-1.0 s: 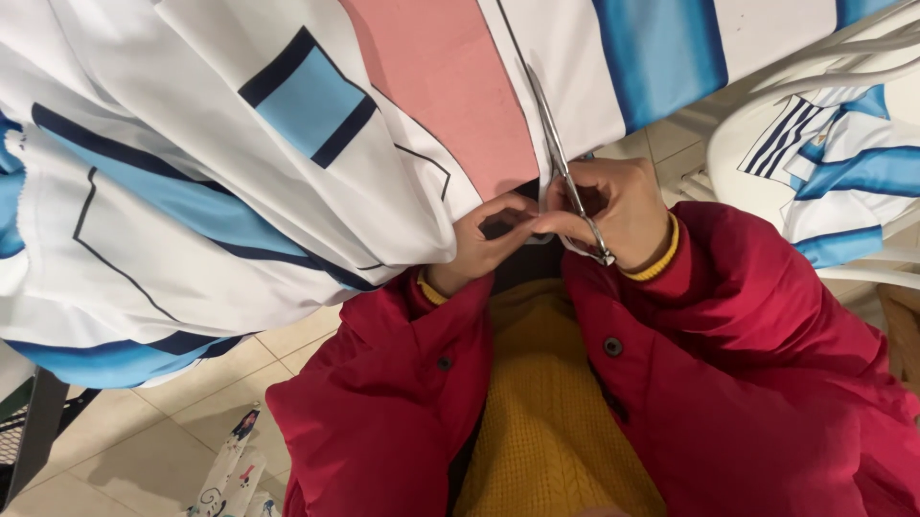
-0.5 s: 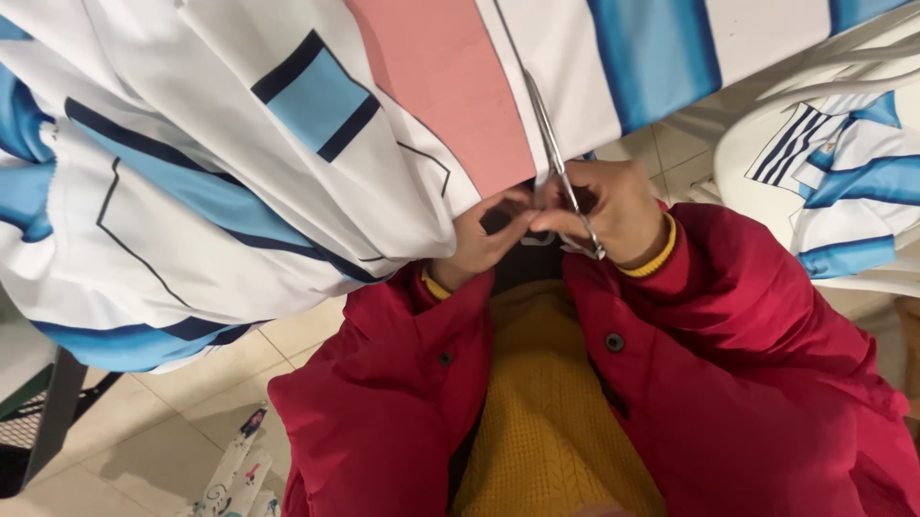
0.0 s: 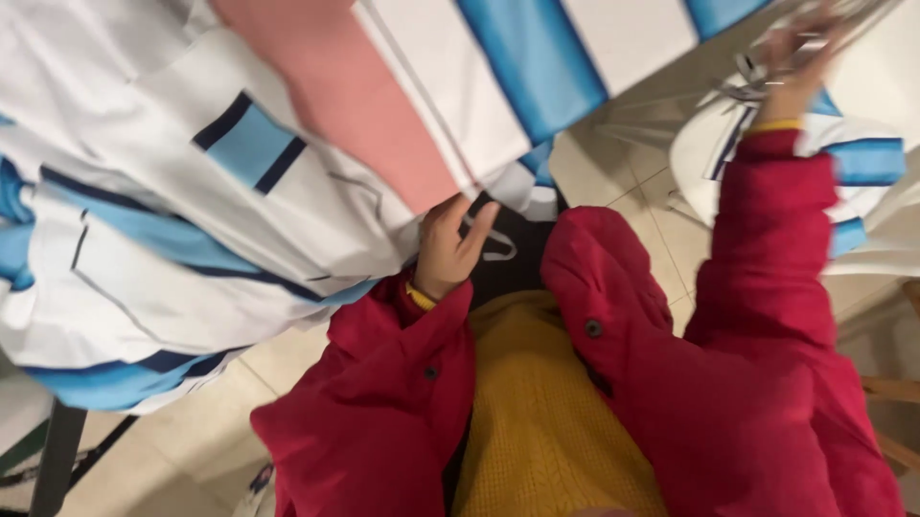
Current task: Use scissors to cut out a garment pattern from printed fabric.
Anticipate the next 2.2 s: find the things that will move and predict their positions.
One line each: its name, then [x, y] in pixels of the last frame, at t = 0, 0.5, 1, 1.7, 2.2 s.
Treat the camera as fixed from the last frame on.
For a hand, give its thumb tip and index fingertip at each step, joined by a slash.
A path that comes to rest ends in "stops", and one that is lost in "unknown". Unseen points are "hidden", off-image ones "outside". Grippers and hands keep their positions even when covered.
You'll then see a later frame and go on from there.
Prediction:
metal scissors: [805, 43] [832, 61] [836, 105] [555, 229] [548, 232]
white fabric with blue printed stripes: [532, 65] [571, 74] [590, 110] [581, 109] [578, 122]
left hand: [503, 208]/[489, 188] [503, 217]/[508, 231] [522, 207]/[511, 197] [512, 208]/[510, 203] [520, 219]/[516, 215]
right hand: [777, 37]/[828, 5] [810, 47]/[874, 30] [798, 90]/[834, 79] [549, 270]/[539, 239] [535, 275]/[533, 241]

